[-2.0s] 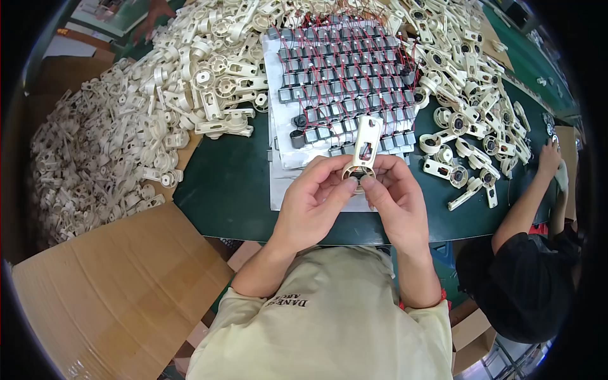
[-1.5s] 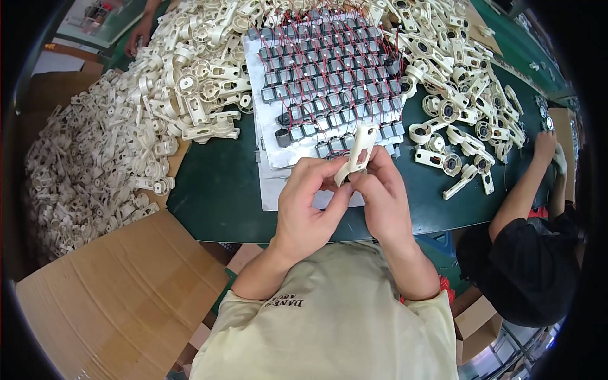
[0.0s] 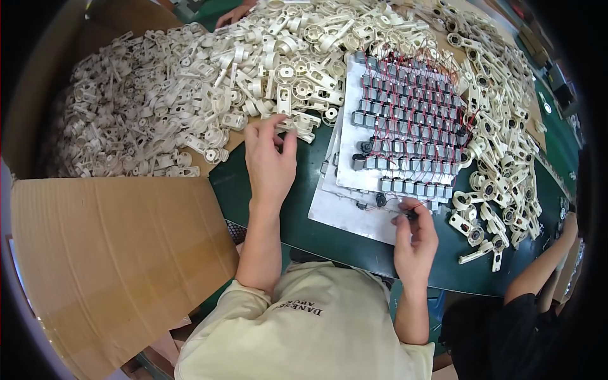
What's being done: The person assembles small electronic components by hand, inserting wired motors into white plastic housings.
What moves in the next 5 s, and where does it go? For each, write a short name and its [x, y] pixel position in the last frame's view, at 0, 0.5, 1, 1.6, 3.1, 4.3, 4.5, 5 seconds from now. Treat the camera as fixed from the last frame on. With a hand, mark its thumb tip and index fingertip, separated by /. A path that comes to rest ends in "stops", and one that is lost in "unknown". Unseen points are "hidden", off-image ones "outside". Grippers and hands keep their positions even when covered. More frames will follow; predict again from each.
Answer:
white plastic housing: hidden hidden [396, 206] [393, 215] [402, 195] [388, 197] [381, 201] [405, 206]
small black wired motor: [411, 215] [424, 223] [419, 232] [430, 227] [408, 219] [394, 221] [396, 218] [399, 214]
left hand: [294, 132]/[284, 120] [277, 109]/[269, 104] [379, 208]/[398, 196] [386, 236]/[411, 200] [389, 222]/[384, 160] [388, 230]/[396, 195] [389, 226]/[399, 198] [386, 225]/[396, 197]
right hand: [402, 218]/[407, 203] [415, 226]/[422, 212] [409, 240]/[412, 218] [424, 234]/[423, 212] [398, 231]/[408, 213] [399, 229]/[413, 213] [392, 229]/[404, 217] [397, 220]/[408, 203]

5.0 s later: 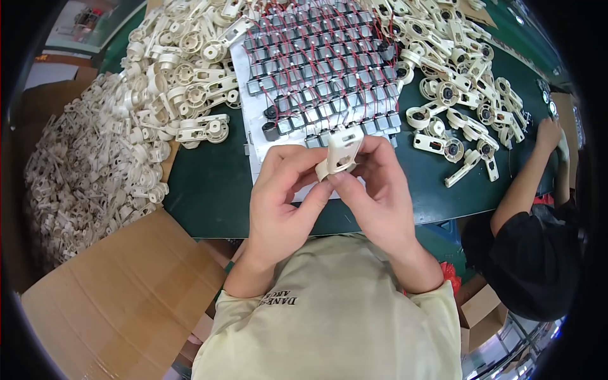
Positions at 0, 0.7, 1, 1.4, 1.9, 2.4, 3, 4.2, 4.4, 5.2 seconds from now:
white plastic housing: [340, 155] [324, 134] [358, 145] hidden hidden hidden hidden hidden hidden hidden
small black wired motor: [325, 172] [331, 162] [362, 169] hidden hidden hidden hidden hidden hidden hidden
white plastic housing: [203, 127] [203, 127] [203, 127] [203, 127] [195, 151] [287, 133] [289, 121] [327, 141] [327, 142] [321, 146]
small black wired motor: hidden hidden hidden [311, 159] [307, 173] [324, 198] [332, 197] [351, 169] [348, 166] [331, 173]
left hand: [329, 185]/[324, 150] [323, 178]/[319, 146] [357, 182]/[343, 163] [227, 141]/[208, 132] [220, 153]/[203, 147] [256, 150]/[281, 118] [273, 148]/[291, 119] [324, 181]/[321, 143] [323, 182]/[320, 143] [330, 181]/[330, 146]
right hand: [336, 175]/[344, 151] [335, 171]/[336, 144] [354, 171]/[360, 149] [385, 138]/[383, 120] [323, 178]/[316, 159] [323, 209]/[328, 171] [333, 201]/[337, 173] [346, 178]/[347, 156] [345, 178]/[348, 155] [341, 186]/[346, 169]

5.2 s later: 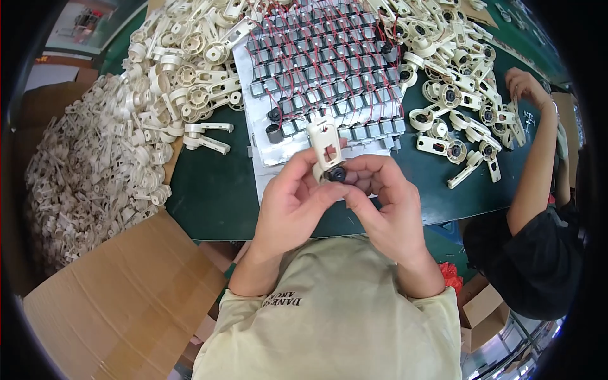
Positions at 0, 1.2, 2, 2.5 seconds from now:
white plastic housing: [326, 147] [350, 155] [397, 99] hidden
left hand: [335, 182]/[334, 148] [339, 186]/[335, 162] [293, 169]/[287, 145] [219, 159]/[208, 138]
right hand: [346, 187]/[350, 170] [348, 171]/[350, 158] [403, 136]/[408, 115] [323, 189]/[315, 170]

